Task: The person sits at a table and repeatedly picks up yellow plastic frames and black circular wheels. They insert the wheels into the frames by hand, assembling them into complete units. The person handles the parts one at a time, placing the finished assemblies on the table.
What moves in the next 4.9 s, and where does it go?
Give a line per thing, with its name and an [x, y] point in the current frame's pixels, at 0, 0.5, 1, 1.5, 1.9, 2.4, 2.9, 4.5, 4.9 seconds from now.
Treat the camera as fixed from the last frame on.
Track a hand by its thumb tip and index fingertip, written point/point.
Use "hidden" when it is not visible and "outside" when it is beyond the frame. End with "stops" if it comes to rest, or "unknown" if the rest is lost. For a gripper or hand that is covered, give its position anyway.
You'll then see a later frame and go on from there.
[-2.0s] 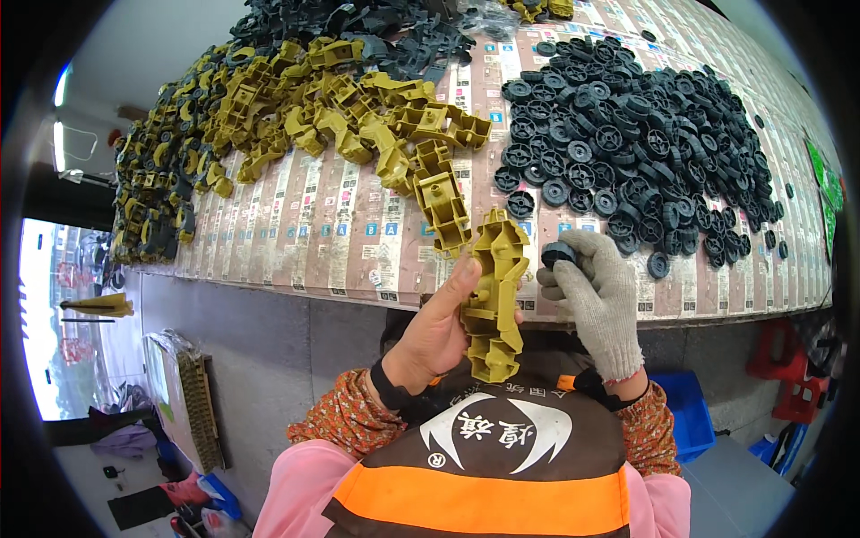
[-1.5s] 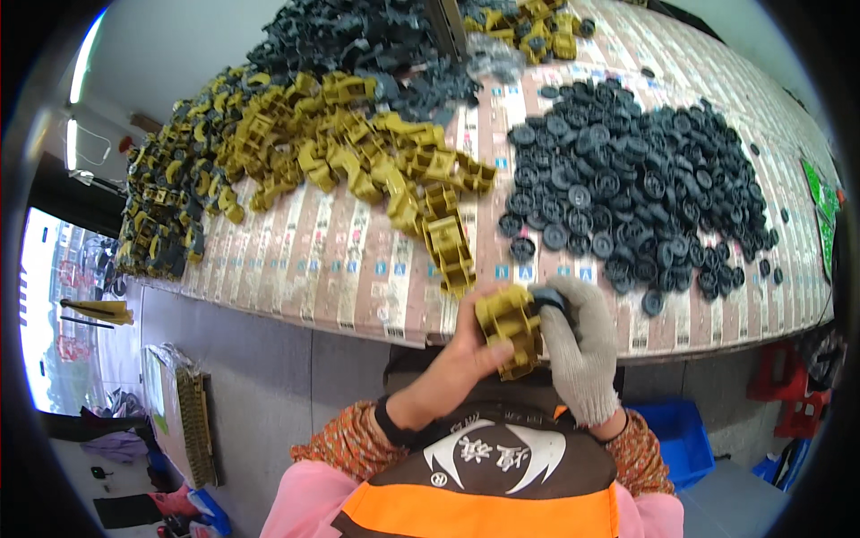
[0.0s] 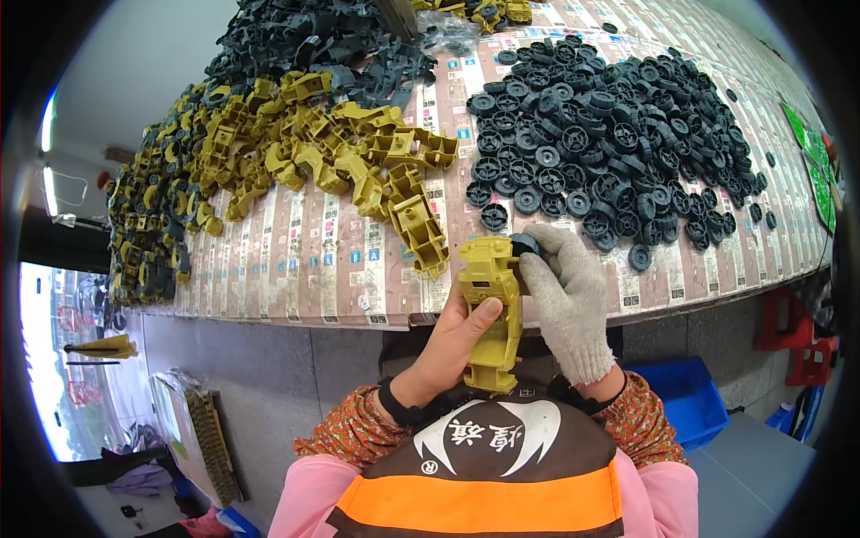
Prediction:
yellow plastic frame: [490, 312] [492, 310] [524, 319] [497, 288] [487, 277] [490, 278] [520, 284] [494, 297] [512, 316]
black plastic wheel: [525, 246] [522, 260] [513, 242] [505, 225] [497, 215] [504, 220] hidden hidden hidden
black plastic wheel: [640, 257] [640, 257] [640, 257] [640, 254] [584, 282] [534, 313] hidden hidden hidden
black plastic wheel: hidden hidden hidden hidden hidden hidden hidden [621, 241] [553, 273]
left hand: [493, 298]/[493, 268] [502, 302]/[490, 272] [531, 333]/[515, 293] [497, 266]/[507, 258] [490, 258]/[496, 246] [504, 268]/[492, 241] [532, 296]/[507, 250] [497, 270]/[499, 250] [528, 303]/[504, 251]
right hand: [529, 258]/[527, 233] [527, 283]/[525, 253] [563, 307]/[555, 284] [636, 258]/[656, 248] [582, 299]/[583, 272] [544, 335]/[539, 290] [544, 356]/[536, 296] [618, 247]/[623, 231] [555, 288]/[555, 256]

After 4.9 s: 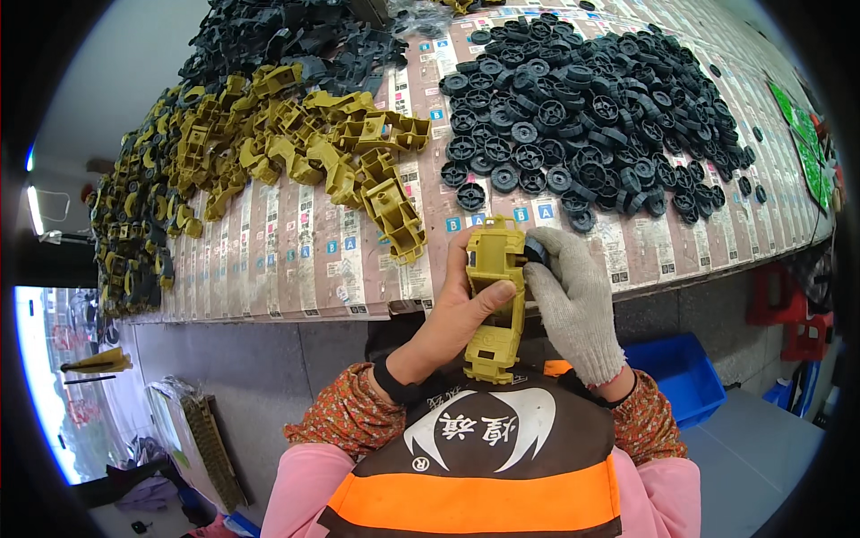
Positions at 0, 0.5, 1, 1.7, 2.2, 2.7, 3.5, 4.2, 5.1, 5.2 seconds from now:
yellow plastic frame: [494, 299] [510, 301] [479, 269] [461, 252] [449, 248] [459, 238] outside hidden hidden hidden
yellow plastic frame: [392, 213] [392, 213] [392, 213] [392, 213] [392, 213] [392, 213] [392, 213] [373, 191] [413, 259] [420, 259]
black plastic wheel: [535, 252] [546, 282] [497, 223] [465, 197] [457, 192] hidden hidden hidden hidden hidden
black plastic wheel: hidden hidden [592, 217] [520, 271] [511, 291] hidden hidden hidden hidden hidden
black plastic wheel: hidden hidden hidden [552, 247] [552, 247] [552, 247] [552, 247] [552, 247] [534, 250] [527, 246]
left hand: [510, 284]/[484, 231] [527, 316]/[500, 243] [494, 255]/[464, 209] [453, 224]/[455, 208] [464, 235]/[401, 186] [491, 248]/[386, 194] [345, 246]/[343, 223] [415, 214]/[356, 177] [411, 246]/[455, 229] [421, 249]/[463, 232]
right hand: [538, 266]/[537, 234] [543, 301]/[539, 260] [579, 225]/[602, 223] [535, 279]/[516, 253] [519, 318]/[512, 265] [483, 320]/[495, 230] outside [591, 234]/[585, 216] [533, 261]/[541, 243] [528, 257]/[535, 239]

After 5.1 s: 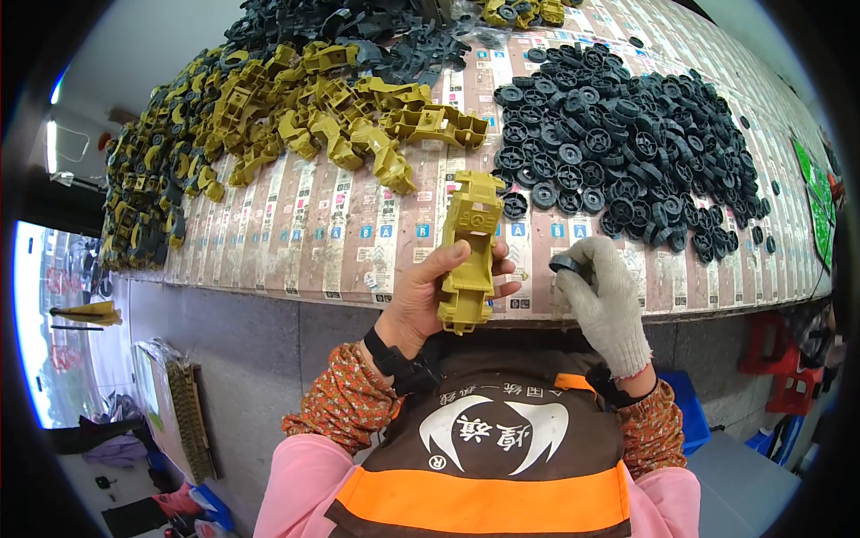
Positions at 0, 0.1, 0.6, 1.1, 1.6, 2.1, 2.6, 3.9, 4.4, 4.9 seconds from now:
yellow plastic frame: [469, 253] [475, 255] [491, 289] [504, 295] [522, 305] [501, 273] [491, 256] [538, 296] [518, 260] [503, 277]
black plastic wheel: [567, 265] [562, 260] [542, 253] [541, 249] [528, 230] [516, 211] [490, 191] hidden hidden hidden
black plastic wheel: hidden hidden hidden hidden [612, 225] [614, 222] [541, 277] hidden [470, 239] hidden
left hand: [457, 242]/[496, 233] [466, 246]/[503, 237] [500, 275]/[499, 247] [522, 289]/[505, 256] [533, 316]/[508, 276] [506, 244]/[505, 237] [485, 228]/[491, 222] [541, 301]/[541, 255] [508, 250]/[492, 210] [503, 248]/[500, 224]
right hand: [564, 275]/[573, 259] [561, 271]/[570, 254] [546, 264]/[551, 229] [542, 270]/[547, 238] [559, 296]/[551, 268] [631, 215]/[634, 203] [545, 289]/[547, 266] [566, 292]/[578, 230] [571, 290]/[580, 276] [612, 229]/[622, 218]

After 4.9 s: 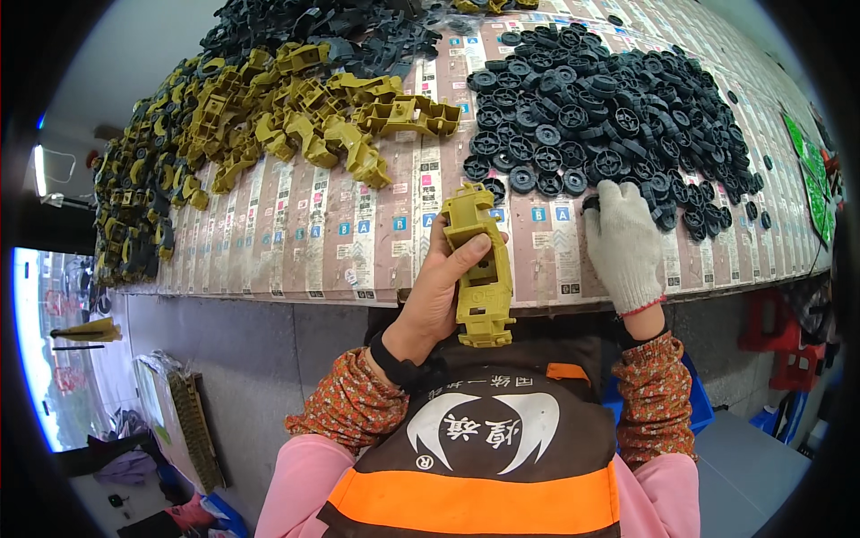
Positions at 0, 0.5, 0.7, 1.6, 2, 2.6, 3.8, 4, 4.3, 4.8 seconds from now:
yellow plastic frame: [478, 266] [498, 286] [500, 285] [522, 291] [469, 252] [502, 210] [486, 208] [484, 208] [474, 210] [485, 221]
black plastic wheel: [593, 206] [542, 236] [538, 242] [513, 218] [504, 210] [534, 187] [508, 192] [507, 191] [494, 184] [502, 188]
black plastic wheel: hidden hidden hidden hidden hidden [576, 254] [591, 262] [587, 260] [587, 261] [550, 258]
left hand: [480, 236]/[477, 212] [514, 265]/[492, 216] [521, 272]/[493, 215] [537, 292]/[520, 216] [467, 247]/[481, 226] [500, 225]/[509, 203] [474, 213]/[507, 221] [469, 213]/[509, 219] [466, 214]/[499, 221] [483, 231]/[499, 228]
right hand: [597, 210]/[607, 198] [541, 247]/[540, 220] [540, 259]/[540, 226] [597, 234]/[597, 228] [616, 195]/[616, 195] [573, 264]/[583, 246] [589, 270]/[590, 256] [586, 267]/[587, 252] [588, 268]/[587, 253] [550, 267]/[555, 254]

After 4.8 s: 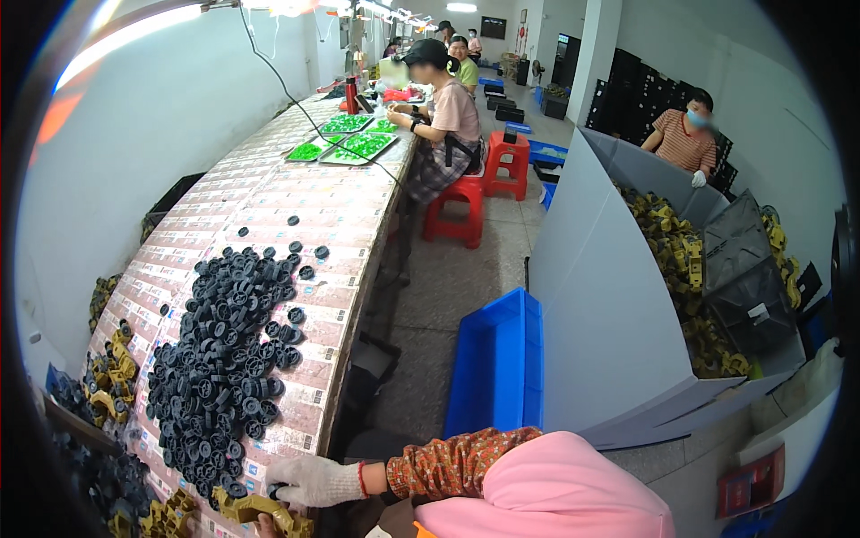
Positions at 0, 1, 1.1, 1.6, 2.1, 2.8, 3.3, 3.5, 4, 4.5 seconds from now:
yellow plastic frame: [261, 510] [258, 522] [254, 522] [254, 524] [233, 508] [114, 375] [121, 379] stops
black plastic wheel: [278, 491] [282, 500] [285, 503] [287, 513] hidden hidden hidden hidden hidden hidden
left hand: [264, 516]/[270, 502] [245, 520]/[248, 507] [243, 520]/[245, 508] [260, 517]/[245, 515] [247, 508]/[222, 507] outside outside outside [220, 525]/[191, 520] [230, 537]/[201, 521]
right hand: [283, 494]/[278, 485] [287, 500]/[274, 493] [291, 505]/[277, 497] [305, 513]/[281, 507] [290, 532]/[251, 495] [130, 393]/[135, 388] [167, 442]/[161, 435] [230, 463]/[216, 466] [290, 446]/[279, 449] [292, 449]/[282, 449]

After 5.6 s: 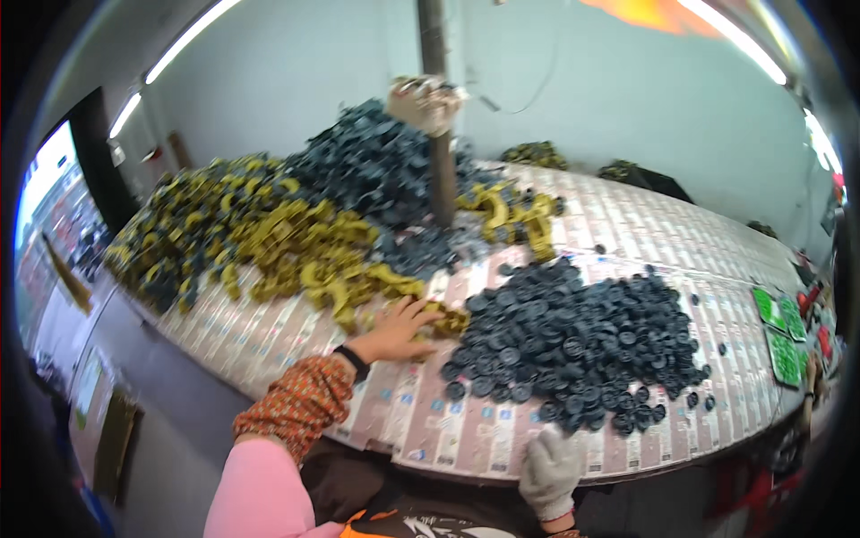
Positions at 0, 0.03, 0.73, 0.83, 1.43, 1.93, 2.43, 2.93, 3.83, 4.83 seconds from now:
yellow plastic frame: [438, 319] [446, 318] [433, 341] [437, 352] hidden hidden [437, 433] [440, 441] [435, 447] [437, 439]
black plastic wheel: hidden hidden hidden hidden hidden hidden hidden hidden [620, 421] [560, 435]
left hand: [442, 353]/[451, 316] [443, 353]/[451, 313] [420, 367]/[433, 332] [422, 372]/[435, 339] [430, 338]/[424, 316] [423, 341]/[433, 318] [406, 442]/[445, 435] [433, 463]/[460, 436] [445, 448]/[436, 402] [439, 428]/[453, 425]
right hand: [540, 457]/[540, 447] [540, 455]/[541, 446] [612, 427]/[628, 412] [617, 422]/[634, 409] [582, 425]/[598, 408] [586, 426]/[597, 415] [615, 420]/[617, 409] [607, 414]/[616, 407] [614, 421]/[626, 409] [562, 445]/[565, 429]

